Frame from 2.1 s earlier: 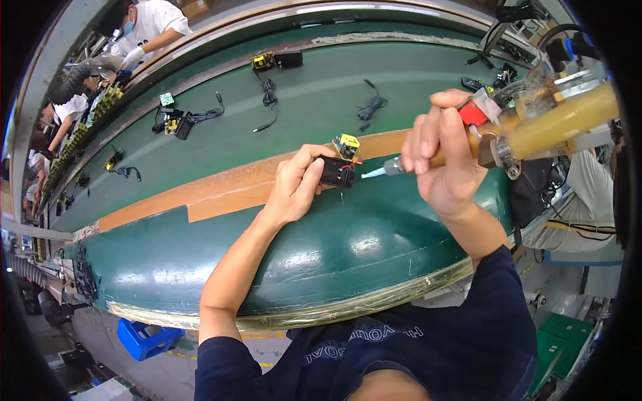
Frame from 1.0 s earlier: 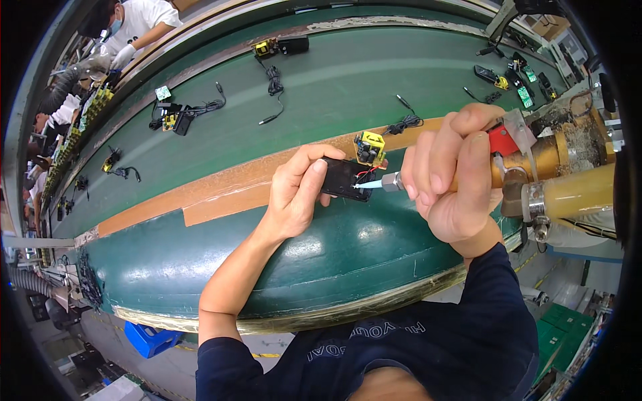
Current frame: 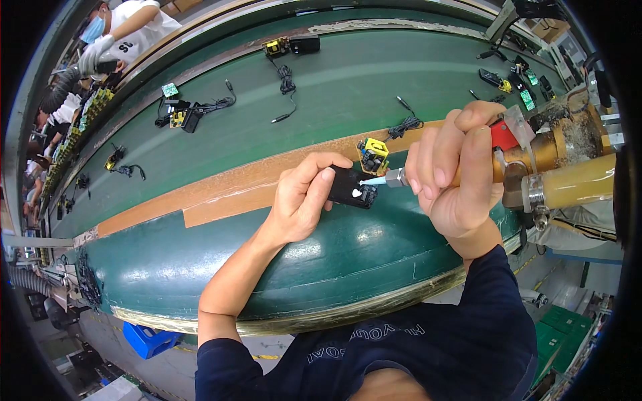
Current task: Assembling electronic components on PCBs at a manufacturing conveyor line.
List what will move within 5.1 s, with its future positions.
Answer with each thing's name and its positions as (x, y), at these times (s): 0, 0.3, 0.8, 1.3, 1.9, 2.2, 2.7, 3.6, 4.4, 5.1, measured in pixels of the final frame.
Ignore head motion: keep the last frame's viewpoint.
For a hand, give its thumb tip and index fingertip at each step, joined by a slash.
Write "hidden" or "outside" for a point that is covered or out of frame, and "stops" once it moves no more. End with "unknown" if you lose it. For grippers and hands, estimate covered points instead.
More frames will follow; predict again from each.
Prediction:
glue dispenser gun with blue nozzle: (507, 164) (508, 161) (535, 176) (546, 209) (497, 205) (504, 213) (490, 224) (489, 264) (516, 272) (509, 262)
black adapter with circuit board and cable: (357, 180) (360, 178) (393, 107) stops
black adapter with circuit board and cable: (293, 45) (293, 45) (293, 45) (325, 102) (320, 212) (353, 226) (341, 229) (320, 208) (356, 89) (356, 89)
black adapter with circuit board and cable: (186, 119) (186, 119) (186, 119) (186, 119) (186, 119) (186, 119) (186, 119) (186, 119) (294, 225) (358, 281)
left hand: (328, 173)/(345, 166) (329, 172)/(347, 164) (349, 69)/(354, 67) (300, 110)/(299, 100) (320, 209)/(313, 195) (328, 199)/(337, 191) (323, 198)/(334, 192) (319, 166)/(329, 164) (284, 187)/(289, 180) (326, 224)/(337, 210)
right hand: (483, 133)/(459, 107) (485, 129)/(462, 105) (508, 157)/(499, 130) (521, 177)/(514, 151) (479, 171)/(463, 146) (474, 183)/(463, 158) (479, 202)/(459, 172) (484, 230)/(465, 203) (492, 237)/(484, 211) (474, 236)/(467, 214)

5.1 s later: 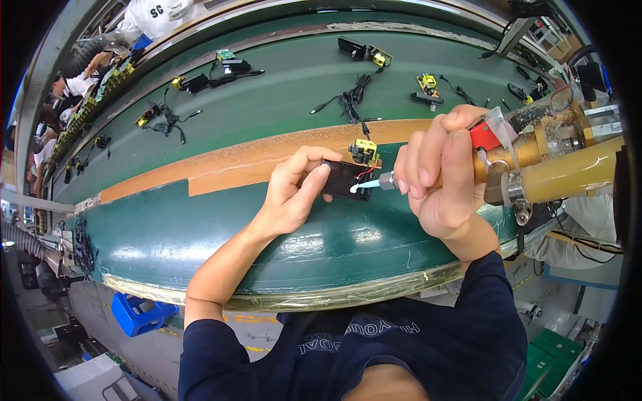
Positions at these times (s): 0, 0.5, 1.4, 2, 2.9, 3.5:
glue dispenser gun with blue nozzle: (497, 163) (494, 150) (513, 199) (484, 164) (485, 147) (504, 199)
black adapter with circuit board and cable: (351, 175) (353, 175) (376, 71) stops
black adapter with circuit board and cable: (232, 63) (232, 63) (223, 64) (340, 180) (351, 179) (380, 92)
left hand: (326, 172)/(337, 159) (326, 171)/(338, 160) (248, 75)/(240, 70) (320, 168)/(329, 165) (327, 165)/(336, 162) (284, 74)/(275, 62)
right hand: (457, 137)/(446, 115) (459, 120)/(446, 97) (483, 155)/(480, 126) (447, 133)/(435, 111) (453, 117)/(440, 97) (473, 150)/(468, 127)

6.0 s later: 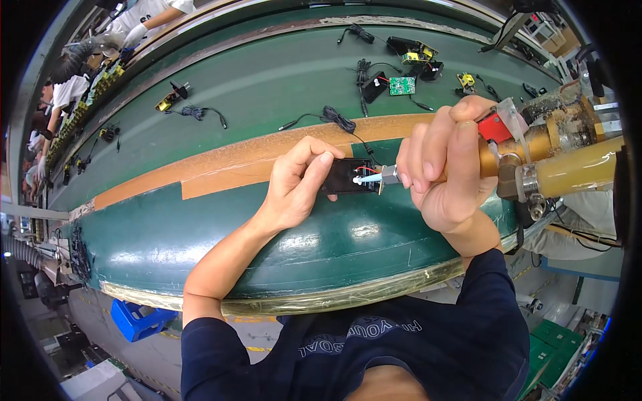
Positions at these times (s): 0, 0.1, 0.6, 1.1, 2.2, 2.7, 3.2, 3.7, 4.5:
glue dispenser gun with blue nozzle: (499, 157) (498, 158) (496, 149) (512, 182) (523, 174) (506, 171) (504, 169) (499, 171) (511, 236)
black adapter with circuit board and cable: (348, 175) (348, 176) (350, 179) (377, 59) (377, 59) (377, 59) (377, 59) (377, 59) hidden
black adapter with circuit board and cable: (173, 97) (173, 97) (173, 97) (173, 97) (206, 78) (350, 189) (353, 184) (353, 192) (291, 110)
left hand: (330, 159)/(341, 160) (329, 159)/(340, 160) (333, 161)/(343, 163) (281, 86)/(281, 69) (190, 89)/(193, 80) (332, 162)/(341, 166) (331, 158)/(344, 160) (335, 166)/(344, 169) (265, 141)/(245, 122)
right hand: (463, 127)/(451, 100) (461, 128)/(451, 104) (468, 118)/(454, 93) (491, 138)/(478, 106) (494, 135)/(482, 102) (467, 135)/(456, 107) (464, 138)/(449, 113) (461, 138)/(450, 110) (484, 186)/(479, 144)

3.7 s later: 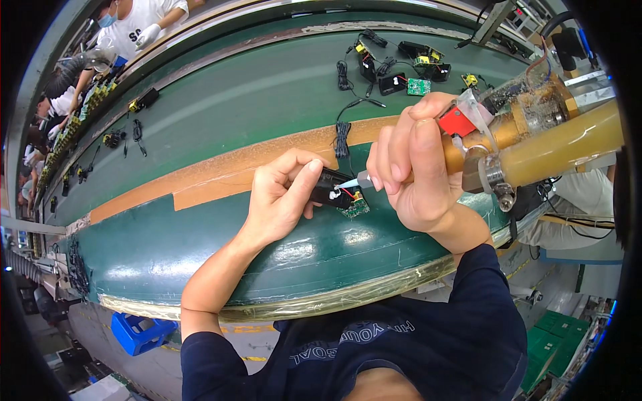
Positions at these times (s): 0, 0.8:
glue dispenser gun with blue nozzle: (466, 151) (483, 212)
black adapter with circuit board and cable: (336, 190) (274, 117)
left hand: (316, 166)/(326, 168) (251, 148)/(232, 130)
right hand: (425, 124)/(411, 98) (446, 164)/(433, 123)

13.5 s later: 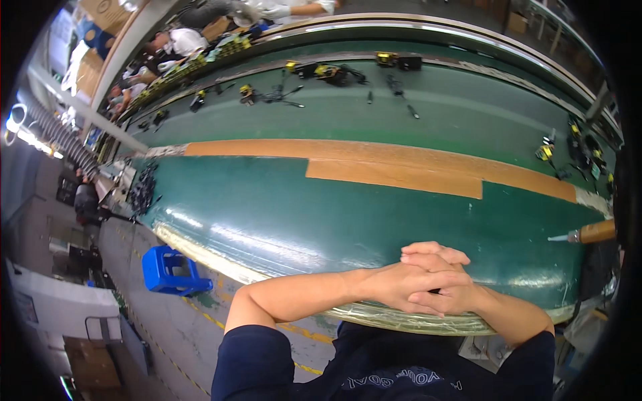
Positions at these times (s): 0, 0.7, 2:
left hand: (438, 299)/(465, 281) (436, 303)/(467, 284) (440, 271)/(459, 233)
right hand: (407, 304)/(400, 265) (400, 305)/(402, 251) (530, 272)/(578, 211)

